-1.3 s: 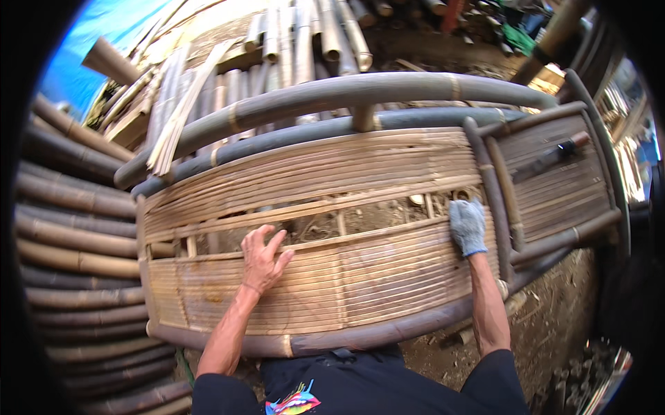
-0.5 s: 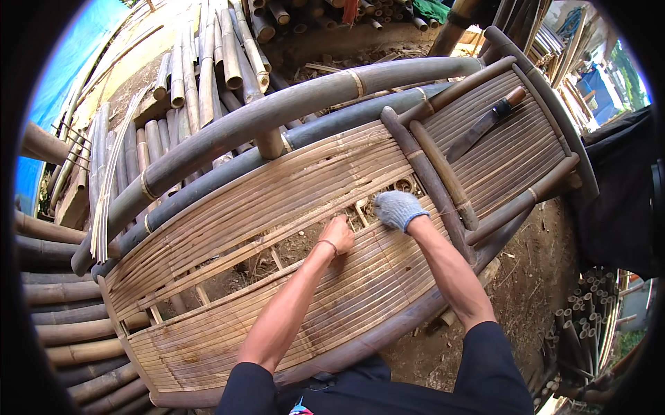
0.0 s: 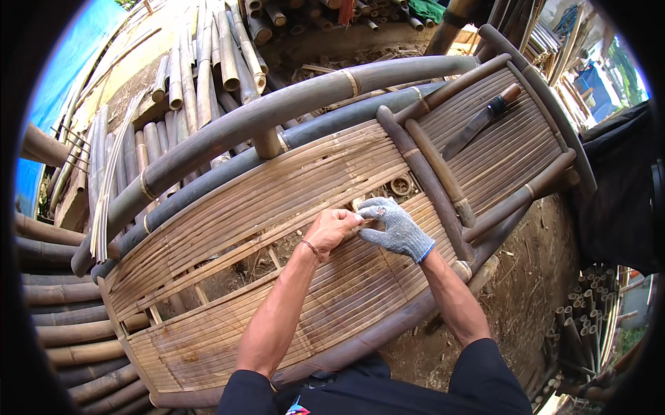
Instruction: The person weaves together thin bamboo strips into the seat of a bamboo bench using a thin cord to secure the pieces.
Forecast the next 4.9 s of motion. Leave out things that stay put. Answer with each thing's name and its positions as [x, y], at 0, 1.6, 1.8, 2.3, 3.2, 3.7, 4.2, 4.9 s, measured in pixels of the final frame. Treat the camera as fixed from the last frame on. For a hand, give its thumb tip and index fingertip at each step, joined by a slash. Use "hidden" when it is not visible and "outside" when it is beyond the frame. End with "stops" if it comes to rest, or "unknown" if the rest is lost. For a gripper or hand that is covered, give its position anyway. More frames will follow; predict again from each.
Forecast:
thin reddish-brown cord: [359, 221] [383, 233] [379, 255] [401, 239] [264, 325] [282, 253] [316, 279] [272, 274]
left hand: [362, 216]/[362, 223] [359, 231]/[355, 234] [359, 232]/[355, 235] [359, 233]/[357, 224] [253, 269]/[261, 265] [270, 260]/[269, 263] [302, 274]/[290, 247] [275, 265]/[275, 278]
right hand: [366, 228]/[364, 213] [425, 220]/[432, 228] [398, 276]/[398, 273] [451, 239]/[442, 245] [362, 212]/[373, 212] [309, 215]/[305, 214] [440, 264]/[432, 281] [323, 206]/[327, 234]

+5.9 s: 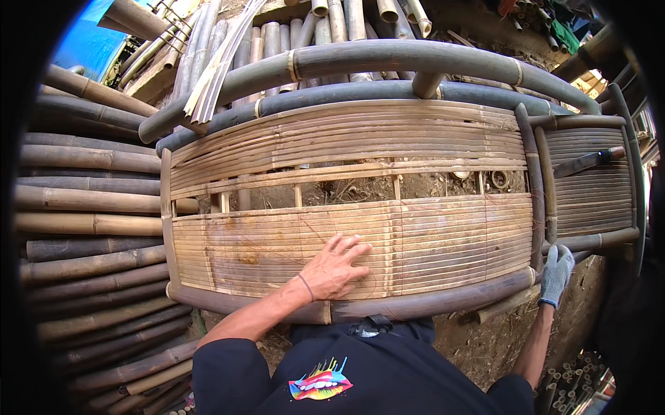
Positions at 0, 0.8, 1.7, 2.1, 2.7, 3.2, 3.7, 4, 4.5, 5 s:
thin reddish-brown cord: [348, 244] [345, 233] [306, 252] [325, 261] [333, 237] [326, 239] [384, 232] [342, 248] [329, 365] [275, 272]
left hand: [354, 277]/[369, 266] [278, 199]/[286, 195] [307, 211]/[299, 187] [386, 322]/[376, 320] [299, 201]/[299, 206] [299, 206]/[298, 209] [357, 219]/[348, 224] [333, 252]/[336, 264] [295, 362]/[295, 355] [254, 268]/[252, 263]
right hand: [548, 250]/[554, 249] [393, 186]/[400, 188] [382, 265]/[380, 275] [400, 208]/[396, 221] [335, 186]/[357, 202] [343, 249]/[353, 260] [535, 188]/[557, 179] [363, 253]/[354, 227] [373, 383]/[392, 363] [314, 273]/[312, 215]

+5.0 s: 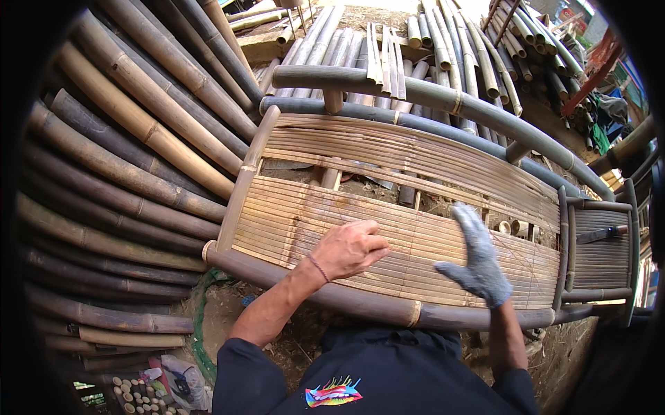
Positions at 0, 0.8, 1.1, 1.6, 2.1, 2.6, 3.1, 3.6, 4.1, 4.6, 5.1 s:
thin reddish-brown cord: [405, 254] [338, 200] [345, 203] [343, 192] [416, 233] [358, 215] [332, 201] [355, 210] [346, 219] [375, 221] [351, 235]
long thin bamboo strip: [421, 186] [421, 186] [421, 186] [421, 186] [421, 186] [421, 186] [421, 186] [421, 186] [421, 186] [421, 186] [394, 214]
left hand: [384, 245]/[378, 241] [311, 179]/[302, 193] [335, 188]/[335, 189] [335, 184]/[333, 188] [403, 266]/[402, 257] [309, 198]/[303, 185] [299, 163]/[311, 181] [338, 195]/[334, 200] [340, 195]/[335, 202] [332, 189]/[328, 177] [342, 190]/[330, 192]
right hand: [441, 262]/[462, 210] [355, 193]/[360, 199] [351, 200]/[350, 203] [337, 193]/[343, 180] [490, 174]/[475, 177] [391, 187]/[386, 197] [345, 201]/[358, 194] [345, 179]/[349, 190] [353, 222]/[370, 242] [417, 212]/[409, 216] [431, 204]/[434, 205]

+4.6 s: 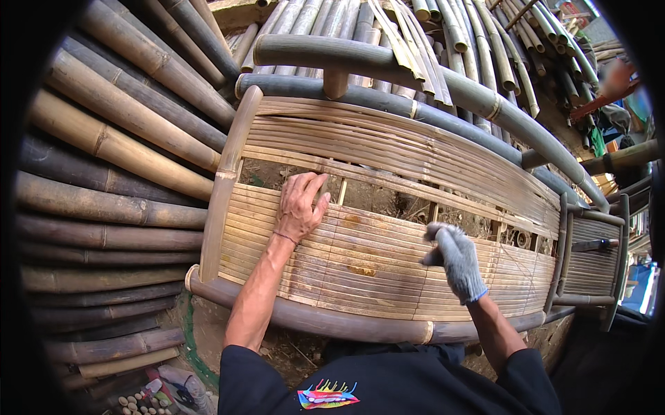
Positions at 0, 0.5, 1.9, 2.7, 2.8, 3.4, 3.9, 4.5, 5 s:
thin reddish-brown cord: [384, 233] [358, 249] [343, 201] [438, 255] [406, 257] [369, 206] [360, 226] [402, 277] [414, 274]
long thin bamboo strip: [418, 193] [396, 212] [414, 212] stops
left hand: [334, 197]/[328, 180] [347, 198]/[331, 196] [335, 186]/[333, 184] [425, 296]/[423, 288] [423, 305]/[423, 298] [348, 193]/[341, 194] [337, 196]/[334, 197] [439, 236]/[444, 228] [431, 229]/[429, 224]
right hand: [439, 234]/[428, 235] [446, 214]/[448, 214] [354, 197]/[353, 198] [527, 204]/[504, 209] [411, 207]/[400, 223] [403, 179]/[400, 196] [365, 251]/[378, 254] [484, 334]/[484, 332] [488, 256]/[500, 241]

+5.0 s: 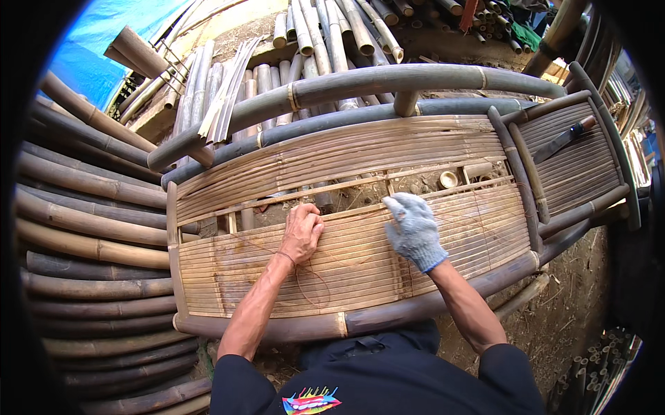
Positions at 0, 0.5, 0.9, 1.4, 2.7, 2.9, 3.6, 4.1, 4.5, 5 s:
thin reddish-brown cord: [312, 272] [373, 246] [440, 223] [374, 236] [312, 266] [297, 273] [305, 267] [316, 269] [322, 269] [306, 275]
left hand: [321, 225]/[319, 223] [362, 244]/[364, 223] [375, 229]/[369, 222] [374, 243]/[361, 241] [306, 213]/[306, 204] [361, 252]/[360, 239] [301, 213]/[302, 214] [312, 221]/[312, 226] [306, 224]/[306, 216] [283, 313]/[271, 301]
right hand: [390, 225]/[389, 204] [414, 261]/[412, 259] [630, 236]/[630, 231] [373, 251]/[373, 220] [350, 231]/[352, 236] [557, 221]/[533, 235] [382, 147]/[386, 187] [341, 263]/[361, 283] [389, 252]/[394, 257] [460, 228]/[457, 212]

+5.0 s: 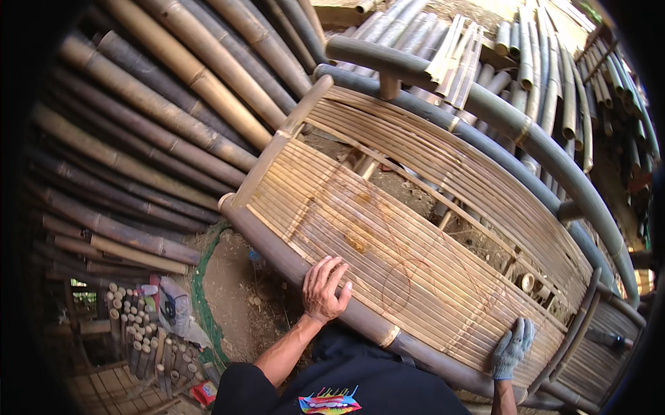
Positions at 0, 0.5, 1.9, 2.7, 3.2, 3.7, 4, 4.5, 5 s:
thin reddish-brown cord: [397, 272] [397, 272] [408, 269] [409, 264] [408, 267] [409, 270] [409, 270] [376, 276] [339, 228]
left hand: [346, 283]/[344, 264] [346, 284]/[348, 270] [348, 280]/[350, 273] [349, 282]/[350, 274] [348, 282]/[350, 275] [347, 282]/[350, 276] [347, 282]/[350, 276] [349, 283]/[350, 277] [361, 289]/[357, 273]
right hand: [513, 333]/[523, 320] [498, 282]/[507, 265] [447, 218]/[449, 214] [419, 197]/[425, 195] [416, 202]/[423, 195] [420, 200]/[427, 196] [418, 202]/[425, 195] [367, 212]/[369, 195] [313, 258]/[321, 254]

